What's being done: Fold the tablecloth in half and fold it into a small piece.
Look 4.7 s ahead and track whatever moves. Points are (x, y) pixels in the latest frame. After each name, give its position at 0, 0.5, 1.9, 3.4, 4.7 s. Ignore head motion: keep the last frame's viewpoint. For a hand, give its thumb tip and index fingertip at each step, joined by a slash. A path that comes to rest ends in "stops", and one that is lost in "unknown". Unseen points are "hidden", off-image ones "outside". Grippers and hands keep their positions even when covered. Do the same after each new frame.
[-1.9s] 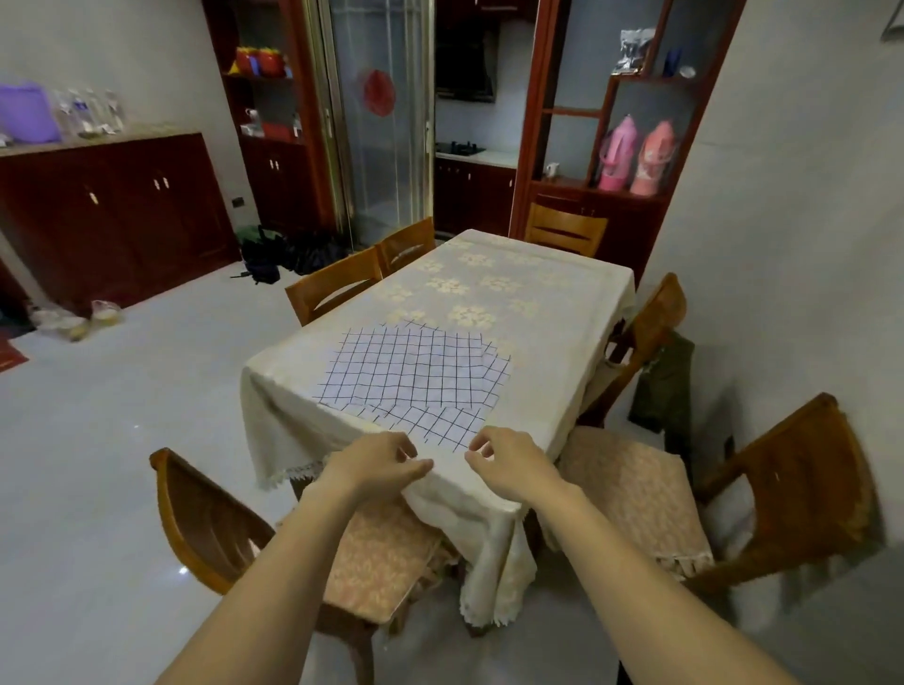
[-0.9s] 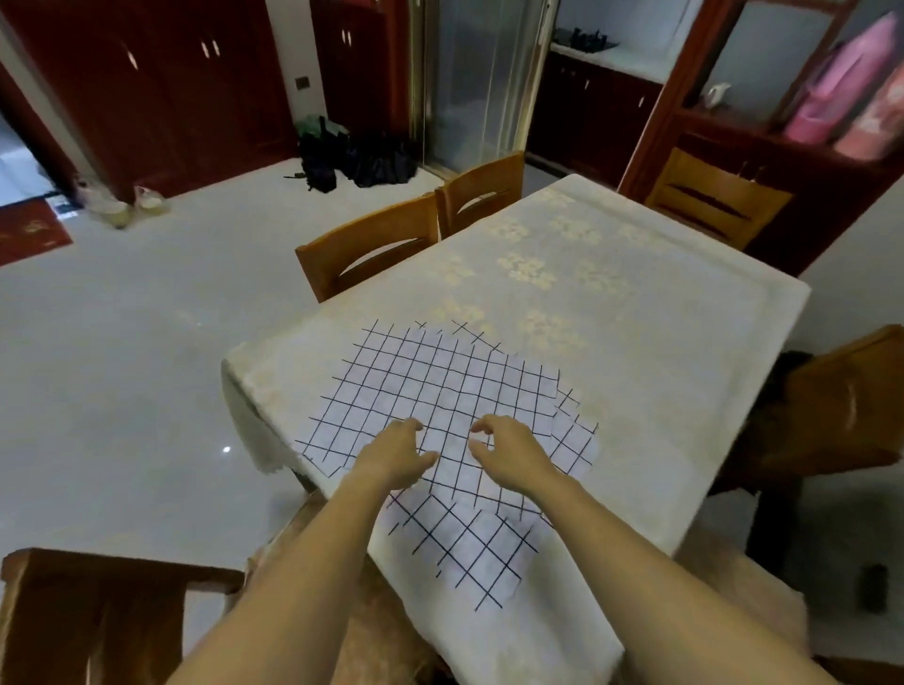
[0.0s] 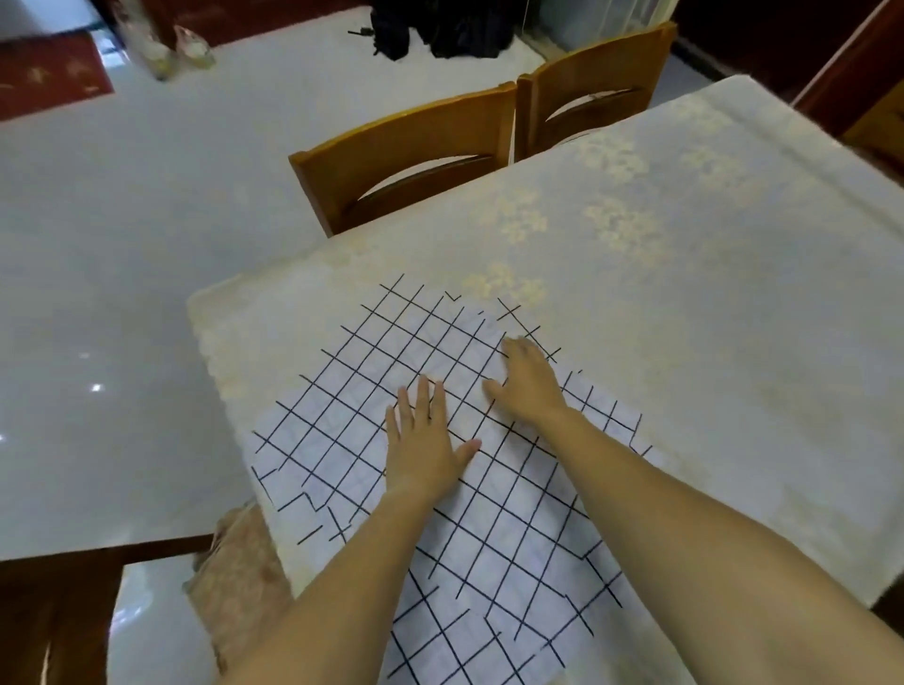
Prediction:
white cloth with black grid: (435, 445) (452, 444) (571, 543) (581, 522) (617, 528)
left hand: (477, 433)/(434, 379) (489, 432)/(457, 368) (557, 509)/(564, 463) (588, 394)/(565, 408) (647, 426)/(568, 291)
right hand: (484, 381)/(506, 339) (525, 353)/(538, 369) (614, 488)/(624, 478) (632, 454)/(638, 463) (667, 486)/(685, 503)

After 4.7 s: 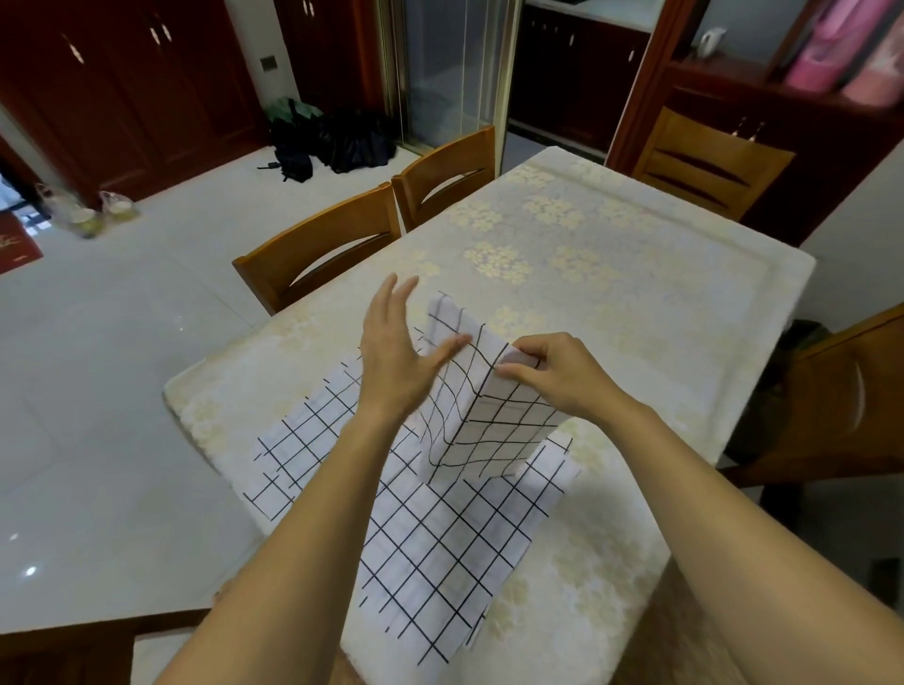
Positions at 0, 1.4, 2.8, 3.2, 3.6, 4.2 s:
white cloth with black grid: (483, 407) (499, 389) (488, 423) (500, 423) (489, 431) (520, 509)
left hand: (468, 333)/(413, 278) (478, 383)/(455, 396) (472, 360)/(476, 377) (484, 387)/(469, 347) (454, 366)/(457, 384) (449, 472)/(443, 410)
right hand: (495, 367)/(514, 379) (525, 310)/(531, 327) (481, 393)/(487, 396) (484, 389)/(503, 394) (515, 408)/(529, 425) (598, 478)/(589, 498)

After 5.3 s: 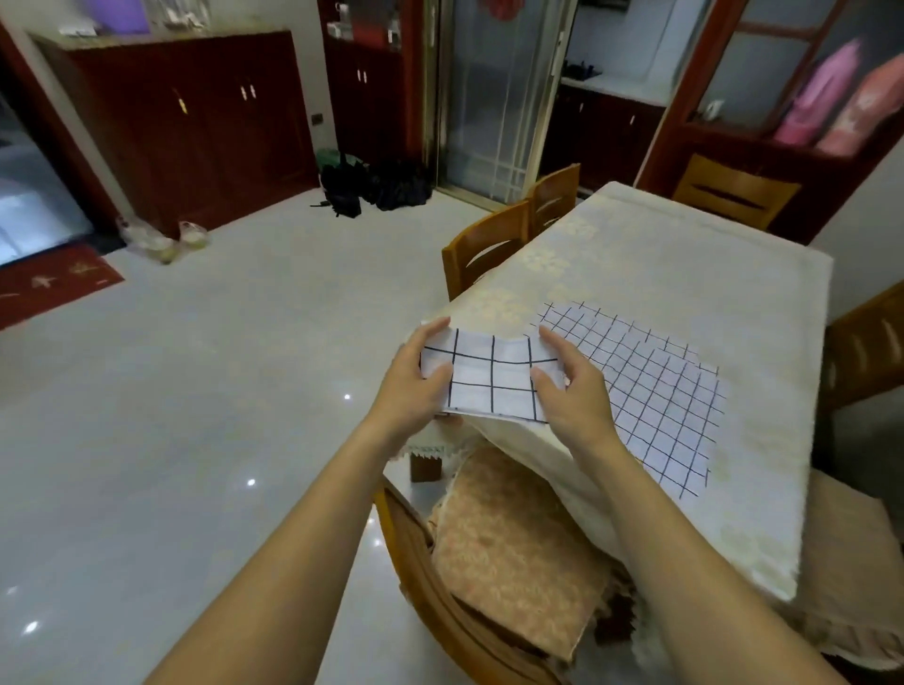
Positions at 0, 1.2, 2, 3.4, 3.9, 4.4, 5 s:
white cloth with black grid: (492, 376) (379, 218) (478, 167) (634, 136) (651, 179) (631, 221) (599, 236)
left hand: (456, 358)/(454, 318) (339, 182)/(354, 174) (458, 125)/(464, 132) (625, 107)/(628, 114) (657, 154)/(648, 160) (641, 201)/(638, 197) (612, 214)/(612, 211)
right hand: (537, 366)/(540, 327) (396, 203)/(397, 200) (502, 150)/(497, 159) (648, 119)/(648, 128) (658, 155)/(653, 161) (640, 201)/(628, 204) (606, 222)/(597, 221)

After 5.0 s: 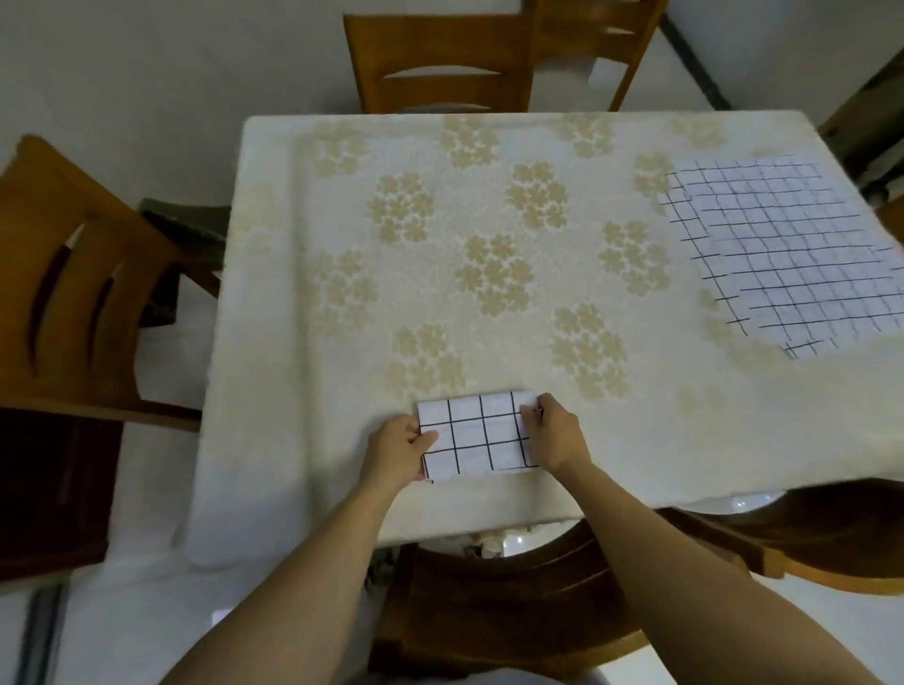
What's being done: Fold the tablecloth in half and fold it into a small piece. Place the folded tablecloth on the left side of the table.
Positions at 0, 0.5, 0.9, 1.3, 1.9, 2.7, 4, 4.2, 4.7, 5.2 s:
white cloth with black grid: (479, 435) (483, 436) (467, 426) (449, 424) stops
left hand: (433, 436)/(425, 441) (428, 436)/(422, 439) (406, 432)/(405, 427) (387, 434)/(376, 415) (458, 444)/(434, 389) (422, 377)/(400, 352) outside outside outside outside
right hand: (528, 405)/(539, 424) (534, 415)/(541, 425) (526, 410)/(521, 408) (506, 410)/(510, 390) (453, 435)/(446, 398) (478, 388)/(487, 354) outside outside outside outside

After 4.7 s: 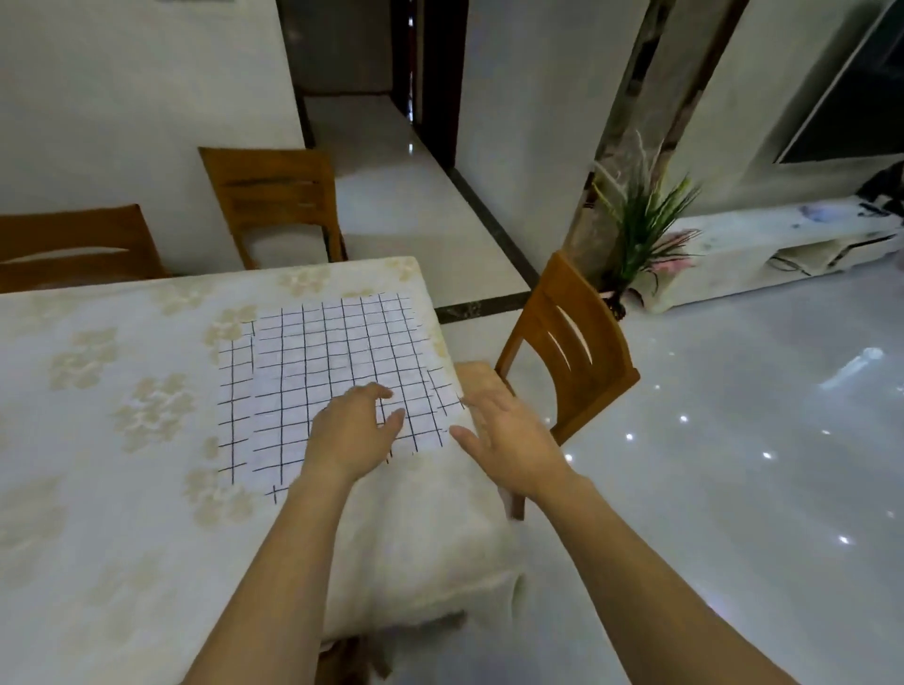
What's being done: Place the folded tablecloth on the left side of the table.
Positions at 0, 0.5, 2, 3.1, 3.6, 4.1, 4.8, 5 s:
white cloth with black grid: (343, 381) (343, 381) (343, 381) (343, 381) (343, 381) (343, 381) (342, 370) (339, 361)
left hand: (402, 409)/(390, 393) (512, 365)/(486, 362) (504, 252)/(491, 263) (430, 236)/(427, 252) (389, 291)/(387, 316) (389, 338)/(396, 363) (379, 356)/(381, 352) (378, 351)/(380, 347)
right hand: (447, 421)/(456, 390) (556, 351)/(539, 336) (500, 225)/(479, 228) (413, 210)/(395, 218) (366, 254)/(351, 268) (318, 312)/(302, 328) (261, 368)/(248, 380) (248, 355)/(248, 363)

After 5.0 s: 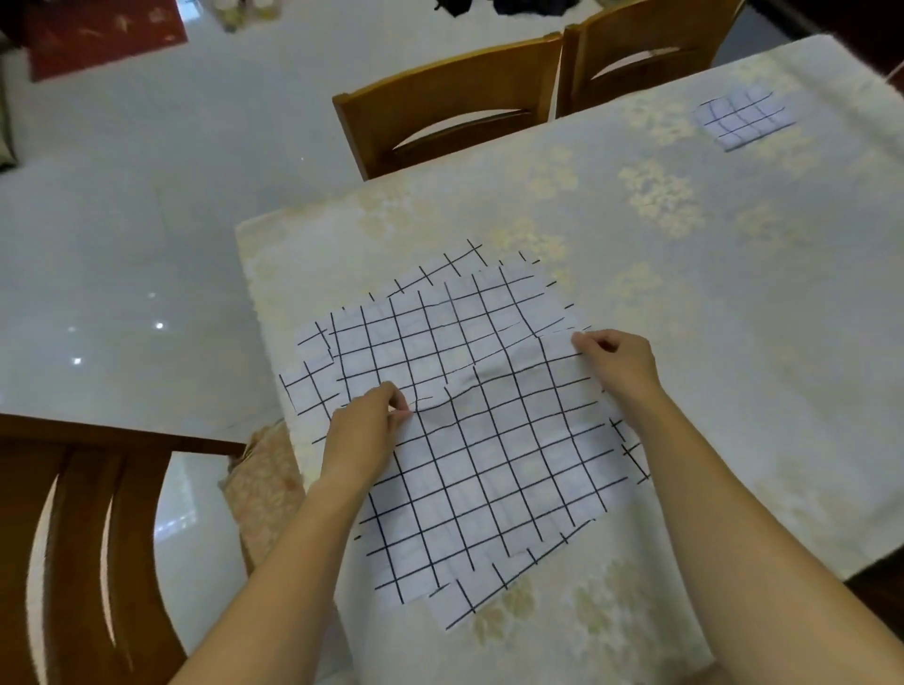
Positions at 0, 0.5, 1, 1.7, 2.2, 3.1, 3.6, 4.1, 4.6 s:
white cloth with black grid: (473, 417) (469, 409) (428, 440) (450, 426) (477, 454) (498, 423) (489, 413) (467, 455) (481, 423)
left hand: (405, 407)/(403, 414) (394, 371)/(404, 374) (400, 392)/(400, 370) (446, 337)/(389, 181) (470, 420)/(471, 411) (446, 399)/(445, 393) (436, 358)/(440, 363) (474, 390)/(450, 414) (451, 329)/(456, 351)
right hand: (576, 332)/(577, 340) (580, 319)/(611, 290) (454, 395)/(473, 392) (490, 394)/(547, 424) (489, 380)/(513, 383) (520, 336)/(536, 335) (497, 384)/(514, 381) (512, 389)/(556, 331) (532, 395)/(566, 383)

